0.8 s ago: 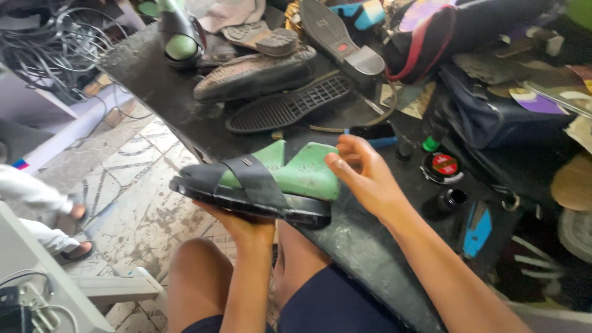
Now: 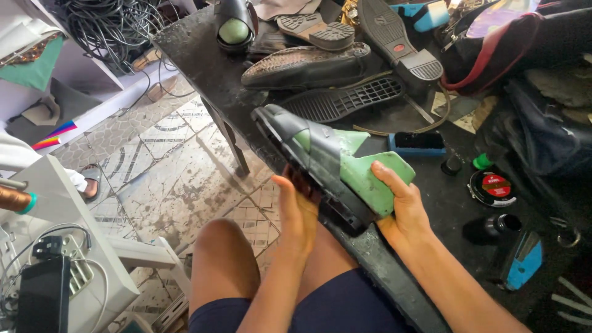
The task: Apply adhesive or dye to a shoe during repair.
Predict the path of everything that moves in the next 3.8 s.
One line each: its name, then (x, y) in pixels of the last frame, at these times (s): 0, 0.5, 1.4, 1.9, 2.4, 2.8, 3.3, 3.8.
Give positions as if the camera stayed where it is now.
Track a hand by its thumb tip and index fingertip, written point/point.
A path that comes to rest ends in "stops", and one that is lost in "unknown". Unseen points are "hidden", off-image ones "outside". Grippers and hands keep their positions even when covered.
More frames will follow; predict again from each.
black sandal on green shoe last: (328, 168) (339, 168) (340, 154) (332, 167) stops
left hand: (273, 177)/(304, 154) (289, 176)/(304, 158) (388, 243)/(390, 122) (380, 228)/(405, 166) (518, 260)/(526, 208) (492, 244)/(506, 211) (485, 243)/(503, 217) (481, 243)/(502, 218)
right hand: (377, 168)/(369, 162) (383, 171)/(378, 167) (360, 178)/(380, 141) (390, 212)/(402, 177) (554, 239)/(571, 222) (558, 243)/(571, 230) (521, 264)/(531, 249) (501, 254)/(511, 236)

